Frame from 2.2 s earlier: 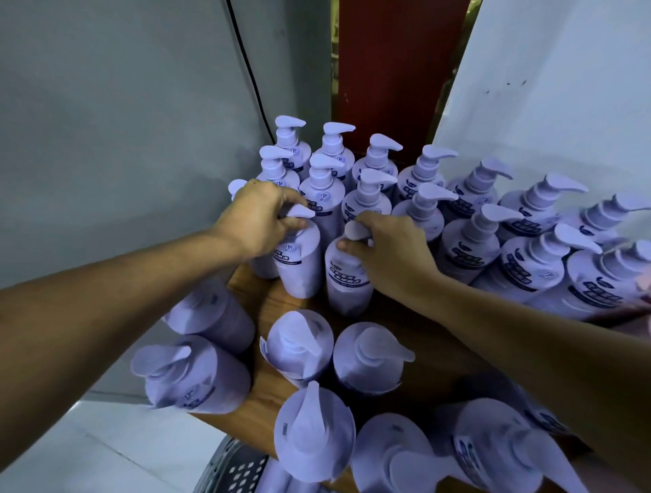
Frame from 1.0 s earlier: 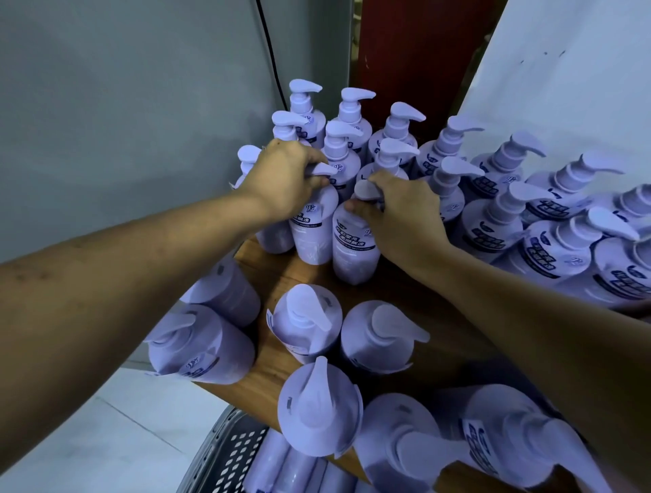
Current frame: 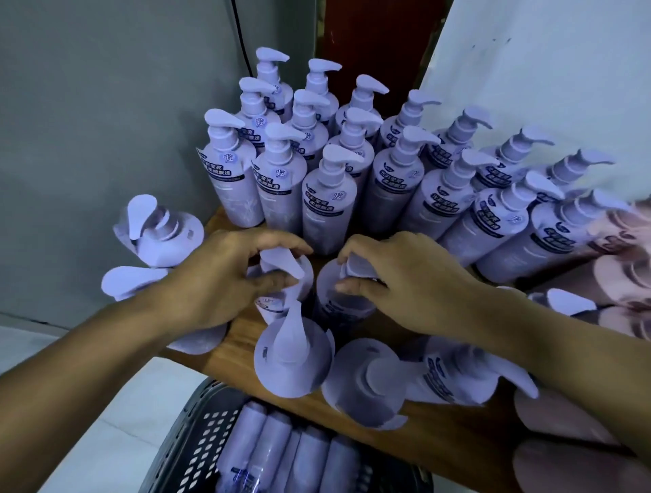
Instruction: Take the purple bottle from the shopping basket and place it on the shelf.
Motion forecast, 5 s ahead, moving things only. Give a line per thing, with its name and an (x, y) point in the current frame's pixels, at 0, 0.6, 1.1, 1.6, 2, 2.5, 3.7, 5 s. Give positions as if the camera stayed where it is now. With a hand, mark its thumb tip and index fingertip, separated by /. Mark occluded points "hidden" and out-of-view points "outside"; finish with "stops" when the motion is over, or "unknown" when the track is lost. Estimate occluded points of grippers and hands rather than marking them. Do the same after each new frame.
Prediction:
purple pump bottle: (283, 288) (285, 286) (346, 256) (379, 231) (380, 231) (381, 230) (376, 225) (376, 225)
purple pump bottle: (344, 295) (429, 263) (438, 264) (439, 264) (430, 249) (427, 247) (427, 241) (427, 241)
purple pump bottle: (453, 372) (453, 372) (453, 372) (453, 372) (453, 372) (453, 372) (453, 372) (471, 381)
purple pump bottle: (529, 305) (529, 305) (529, 305) (529, 305) (529, 305) (529, 305) (529, 305) (534, 291)
left hand: (298, 278)/(311, 247) (295, 292)/(302, 254) (363, 247)/(370, 214) (404, 209)/(400, 185) (402, 204)/(402, 180) (406, 206)/(394, 182) (370, 256)/(376, 225) (512, 371)/(504, 326)
right hand: (335, 280)/(340, 254) (437, 229)/(448, 219) (448, 231)/(461, 223) (450, 234)/(467, 226) (434, 213)/(450, 208) (434, 211)/(450, 203) (479, 230)/(477, 196) (548, 258)/(571, 258)

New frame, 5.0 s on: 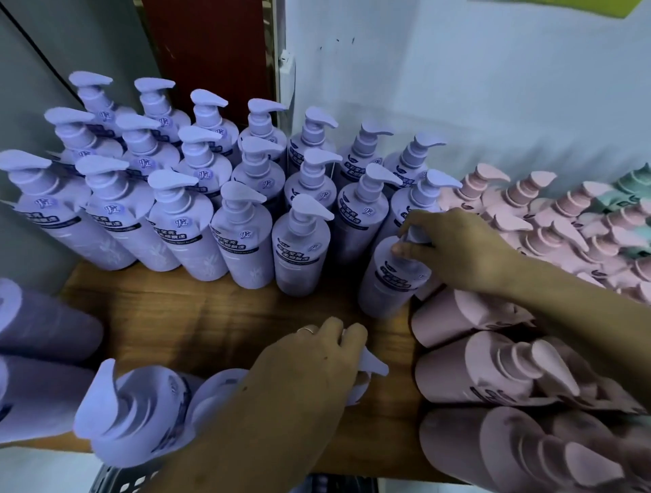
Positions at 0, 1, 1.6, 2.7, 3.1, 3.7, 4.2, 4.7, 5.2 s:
purple pump bottle: (351, 378) (366, 275) (372, 271) (365, 252) stops
purple pump bottle: (393, 276) (412, 269) (412, 269) (421, 253) stops
purple pump bottle: (142, 415) (142, 415) (142, 415) (142, 415) (150, 420) (164, 410) (239, 384) (335, 332) (356, 326)
purple pump bottle: (217, 398) (217, 398) (217, 398) (217, 398) (223, 421) (225, 419) (313, 389) (396, 327) (405, 329)
left hand: (370, 363)/(366, 318) (373, 235)/(370, 224) (376, 235)/(375, 219) (210, 321)/(217, 302) (144, 445)/(147, 380) (151, 403)/(116, 371) (244, 370)/(217, 349) (357, 315)/(339, 290) (375, 322)/(392, 288)
right hand: (394, 243)/(416, 238) (417, 235)/(426, 222) (416, 240)/(424, 228) (213, 420)/(219, 356) (173, 477)/(180, 426) (183, 442)/(220, 409) (312, 384)/(336, 355) (408, 324)/(423, 302) (425, 328)/(413, 298)

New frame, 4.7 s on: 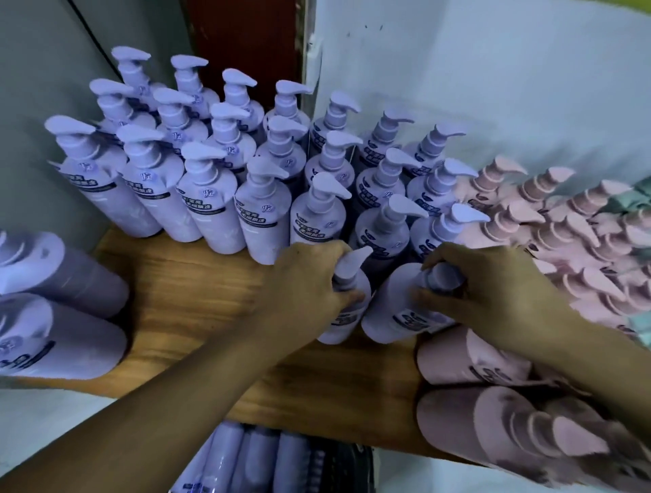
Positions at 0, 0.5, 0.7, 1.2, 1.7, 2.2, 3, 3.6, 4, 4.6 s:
purple pump bottle: (345, 305) (365, 301) (366, 298) (379, 297) (383, 285) (374, 290) (361, 305) stops
purple pump bottle: (403, 304) (409, 311) (409, 310) (418, 309) (419, 305) (420, 304) (411, 317) stops
purple pump bottle: (63, 274) (63, 274) (63, 274) (63, 274) (63, 274) (63, 274) (63, 274) (53, 256) (63, 247) (85, 259)
left hand: (367, 288)/(352, 265) (384, 297)/(402, 266) (393, 297)/(389, 252) (402, 286)/(401, 260) (400, 279)/(391, 261) (384, 311)/(360, 256) outside outside outside outside
right hand: (415, 298)/(431, 279) (431, 306)/(422, 278) (425, 301)/(420, 271) (428, 297)/(435, 272) (426, 288)/(443, 272) (442, 290)/(430, 271) (46, 305)/(55, 291) outside outside outside/(21, 229)

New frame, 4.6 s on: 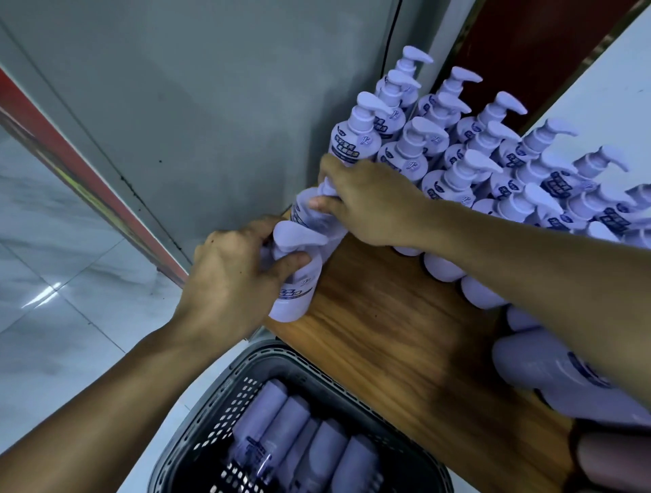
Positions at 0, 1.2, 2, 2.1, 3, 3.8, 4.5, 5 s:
purple pump bottle: (500, 210) (500, 210) (500, 210) (500, 210) (500, 210) (500, 210) (500, 210) (511, 227)
purple pump bottle: (294, 280) (474, 284) (475, 285) (476, 286) (474, 285) (466, 283) stops
purple pump bottle: (317, 215) (509, 315) (509, 317) (508, 317) (504, 316) (509, 311) (511, 320) (511, 320)
left hand: (303, 253)/(299, 231) (531, 261)/(521, 246) (530, 263)/(517, 247) (530, 266)/(520, 248) (527, 278)/(506, 233) (472, 206)/(504, 233) (523, 200)/(520, 184) (544, 210)/(535, 199)
right hand: (310, 196)/(327, 178) (582, 293)/(564, 279) (573, 300)/(555, 271) (567, 305)/(557, 275) (552, 296)/(561, 269) (542, 338)/(604, 300) (613, 236)/(628, 210) (571, 233)/(573, 225)

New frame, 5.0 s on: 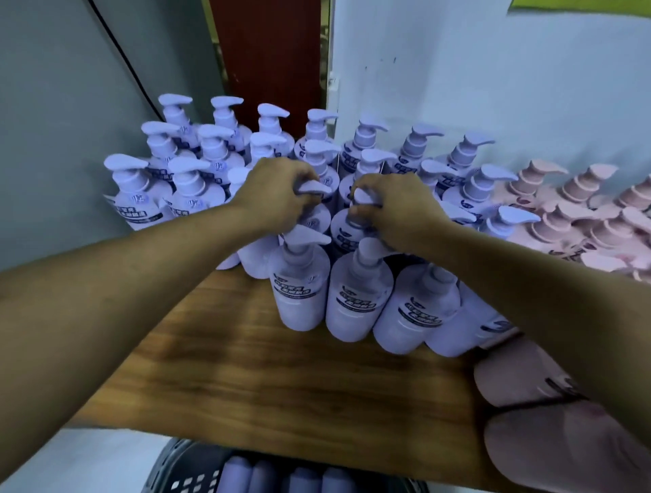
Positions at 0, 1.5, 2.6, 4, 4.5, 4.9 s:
purple pump bottle: (196, 200) (196, 200) (209, 230) (220, 227) stops
purple pump bottle: (254, 249) (254, 249) (245, 232) (257, 234) (262, 237) (262, 237)
purple pump bottle: (310, 219) (291, 197) hidden hidden hidden hidden
left hand: (321, 193)/(314, 186) (182, 194)/(178, 162) (205, 176)/(212, 160) (98, 137)/(111, 126) (149, 284)/(156, 270) (182, 421)/(187, 421)
right hand: (349, 204)/(353, 195) (279, 184)/(280, 170) (251, 186)/(255, 188) (244, 182)/(253, 179) (200, 179)/(211, 183) outside

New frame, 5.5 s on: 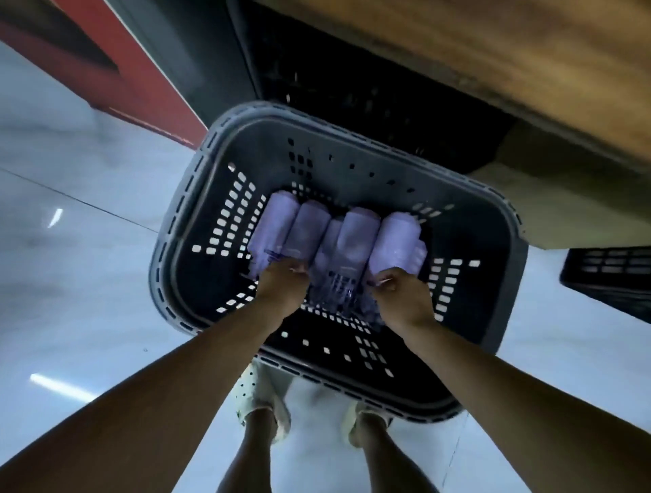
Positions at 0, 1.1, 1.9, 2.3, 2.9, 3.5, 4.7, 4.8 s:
purple pump bottle: (352, 249) (344, 240) (217, 199) hidden outside hidden hidden hidden
purple pump bottle: (393, 249) (388, 262) (384, 141) outside outside hidden hidden hidden
left hand: (300, 272)/(302, 268) (341, 270)/(318, 241) (228, 214)/(166, 122) unknown
right hand: (377, 286)/(374, 283) (382, 254)/(394, 265) (411, 239)/(470, 116) unknown

